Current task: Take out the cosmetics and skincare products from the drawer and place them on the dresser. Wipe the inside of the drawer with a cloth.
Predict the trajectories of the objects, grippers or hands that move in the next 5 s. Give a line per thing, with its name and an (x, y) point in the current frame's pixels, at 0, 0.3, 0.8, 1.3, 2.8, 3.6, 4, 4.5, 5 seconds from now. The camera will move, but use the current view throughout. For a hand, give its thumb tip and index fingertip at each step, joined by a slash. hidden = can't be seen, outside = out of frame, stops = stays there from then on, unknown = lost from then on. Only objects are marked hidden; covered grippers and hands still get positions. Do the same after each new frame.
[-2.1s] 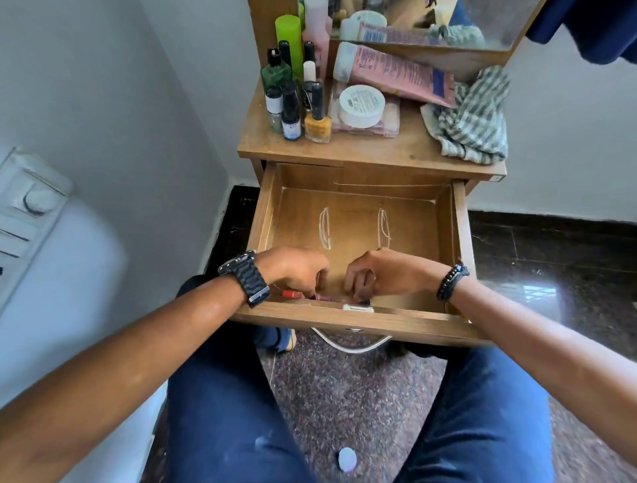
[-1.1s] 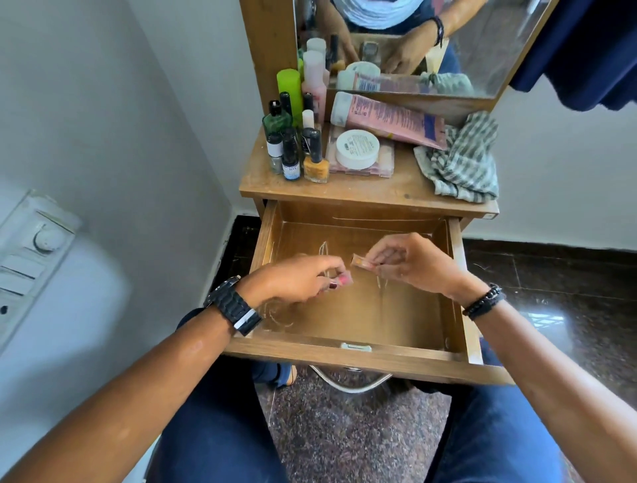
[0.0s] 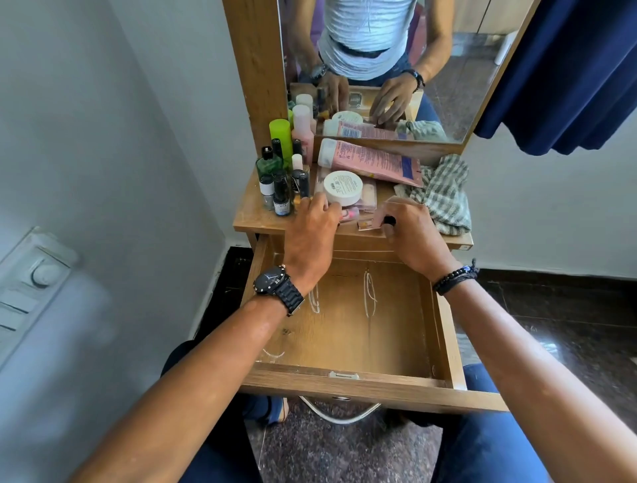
pink lip balm with red cap: (346, 214) (347, 214) (325, 217) (340, 216) stops
green and white checked cloth: (444, 196) (444, 196) (444, 196) (443, 194) (345, 314) (343, 289) (341, 290) (325, 293) (293, 266)
left hand: (336, 223)/(332, 210) (333, 225)/(332, 205) (366, 234)/(367, 212) (423, 212)/(425, 198) (336, 299)/(358, 306) (338, 291)/(345, 290) (322, 280)/(330, 277) (306, 287)/(318, 299) (240, 297)/(241, 280)
right hand: (391, 225)/(376, 226) (379, 224)/(372, 222) (398, 219)/(394, 223) (447, 192)/(454, 190) (357, 305)/(352, 302) (350, 285)/(340, 293) (336, 277)/(331, 268) (312, 265)/(297, 281) (281, 257)/(280, 248)

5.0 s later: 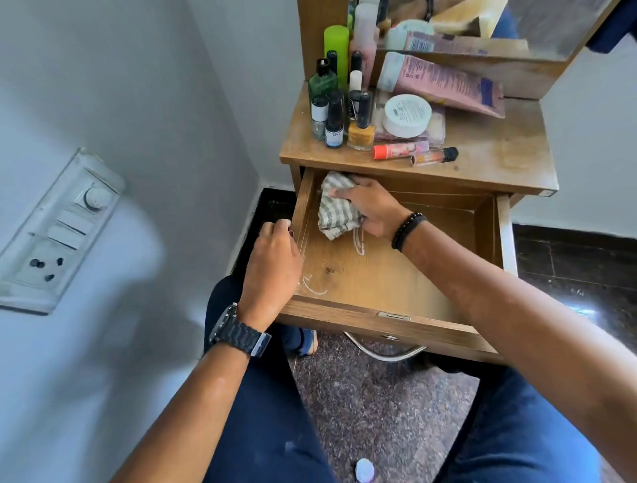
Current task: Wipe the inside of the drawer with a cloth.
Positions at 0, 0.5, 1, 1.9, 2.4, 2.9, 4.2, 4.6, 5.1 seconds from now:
green and white checked cloth: (337, 207) (324, 218) (320, 237) (320, 212) (320, 295) (321, 227) (324, 285) (325, 276) (360, 291)
left hand: (287, 233)/(288, 216) (277, 256)/(283, 225) (271, 264)/(283, 231) (274, 255)/(284, 232) (269, 257)/(283, 233) (276, 259)/(283, 233) (274, 263)/(282, 233) (268, 259)/(284, 233) (268, 259)/(284, 234)
right hand: (330, 195)/(328, 185) (314, 207)/(314, 194) (312, 225)/(311, 222) (317, 203)/(314, 202) (300, 281)/(300, 290) (317, 214)/(313, 214) (305, 277)/(305, 269) (304, 267)/(307, 267) (332, 306)/(324, 311)

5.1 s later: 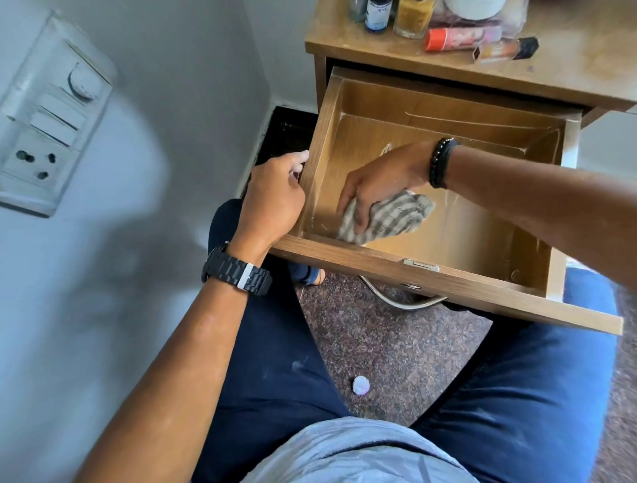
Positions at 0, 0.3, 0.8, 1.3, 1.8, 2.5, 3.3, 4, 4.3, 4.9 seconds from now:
green and white checked cloth: (388, 216) (350, 225) (399, 232) (341, 229) (350, 150) (340, 214) (473, 248) (492, 256) (456, 252) (428, 240)
left hand: (286, 173)/(305, 145) (290, 169)/(305, 144) (303, 173)/(305, 143) (304, 171)/(303, 141) (303, 173)/(304, 142) (304, 173)/(303, 143) (317, 172)/(312, 140) (349, 192)/(353, 188) (332, 191)/(331, 212) (343, 180)/(341, 195)
right hand: (355, 230)/(345, 235) (319, 223)/(315, 219) (361, 234)/(353, 236) (314, 223)/(314, 202) (340, 149)/(341, 126) (323, 214)/(324, 185) (425, 254)/(409, 247) (440, 261)/(427, 256) (418, 251)/(411, 251) (388, 241)/(384, 243)

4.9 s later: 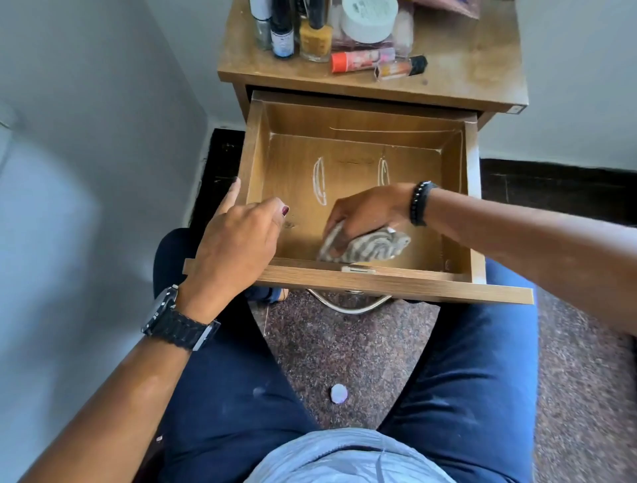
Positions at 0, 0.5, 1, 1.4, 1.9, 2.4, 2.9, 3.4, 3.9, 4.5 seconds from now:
green and white checked cloth: (366, 245) (406, 252) (465, 250) (466, 238) (448, 267) (442, 129) (450, 175) (457, 201) (464, 228) (477, 253)
left hand: (273, 201)/(277, 215) (306, 217)/(314, 235) (352, 220)/(344, 247) (360, 220)/(352, 244) (358, 229)/(350, 244) (358, 226)/(348, 245) (355, 226)/(349, 246) stops
right hand: (329, 251)/(327, 254) (360, 254)/(373, 255) (437, 262)/(434, 260) (433, 233)/(434, 230) (447, 256)/(435, 252) (452, 146)/(441, 135) (458, 186)/(442, 179) (431, 187)/(424, 177) (435, 243)/(432, 243) (439, 250)/(431, 251)

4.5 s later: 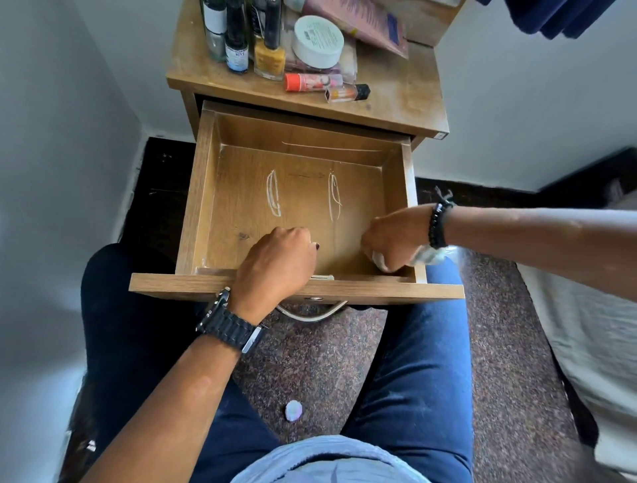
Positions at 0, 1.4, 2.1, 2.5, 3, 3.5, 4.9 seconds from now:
green and white checked cloth: (418, 256) (344, 153) (362, 154) (262, 140) (357, 155) (261, 138) (253, 153)
left hand: (311, 238)/(305, 254) (291, 230)/(266, 269) (294, 233)/(266, 267) (295, 230)/(261, 267) (294, 231)/(265, 266) (294, 229)/(266, 265) (277, 215)/(261, 251)
right hand: (386, 254)/(380, 257) (360, 145)/(364, 146) (377, 160)/(375, 154) (277, 140)/(272, 135) (371, 164)/(364, 153) (291, 145)/(284, 147) (265, 144)/(252, 136)

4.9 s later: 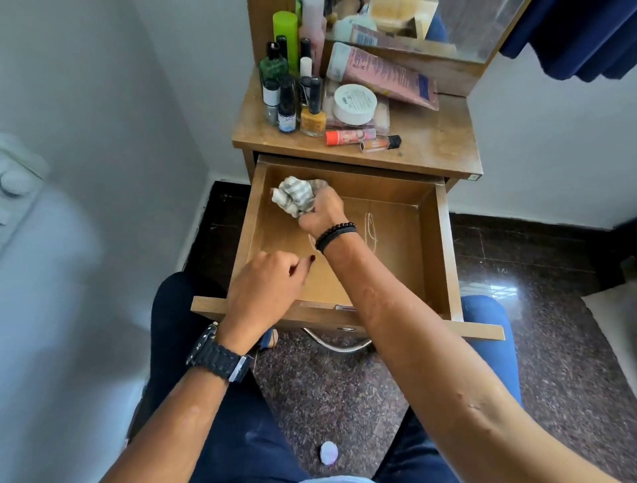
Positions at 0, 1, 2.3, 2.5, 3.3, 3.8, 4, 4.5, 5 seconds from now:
green and white checked cloth: (297, 196) (310, 176) (307, 227) (311, 288) (311, 284) (299, 217) (312, 251) (307, 216) (326, 221)
left hand: (313, 252)/(299, 284) (267, 263)/(244, 217) (241, 244)/(235, 212) (240, 240)/(237, 215) (245, 234)/(238, 229) (246, 234)/(241, 241) (248, 235)/(243, 240) stops
right hand: (307, 189)/(297, 182) (293, 205)/(274, 190) (293, 221)/(283, 223) (286, 283)/(263, 291) (279, 284)/(268, 283) (293, 196)/(285, 193) (292, 241)/(279, 236) (304, 197)/(304, 193) (313, 209)/(304, 201)

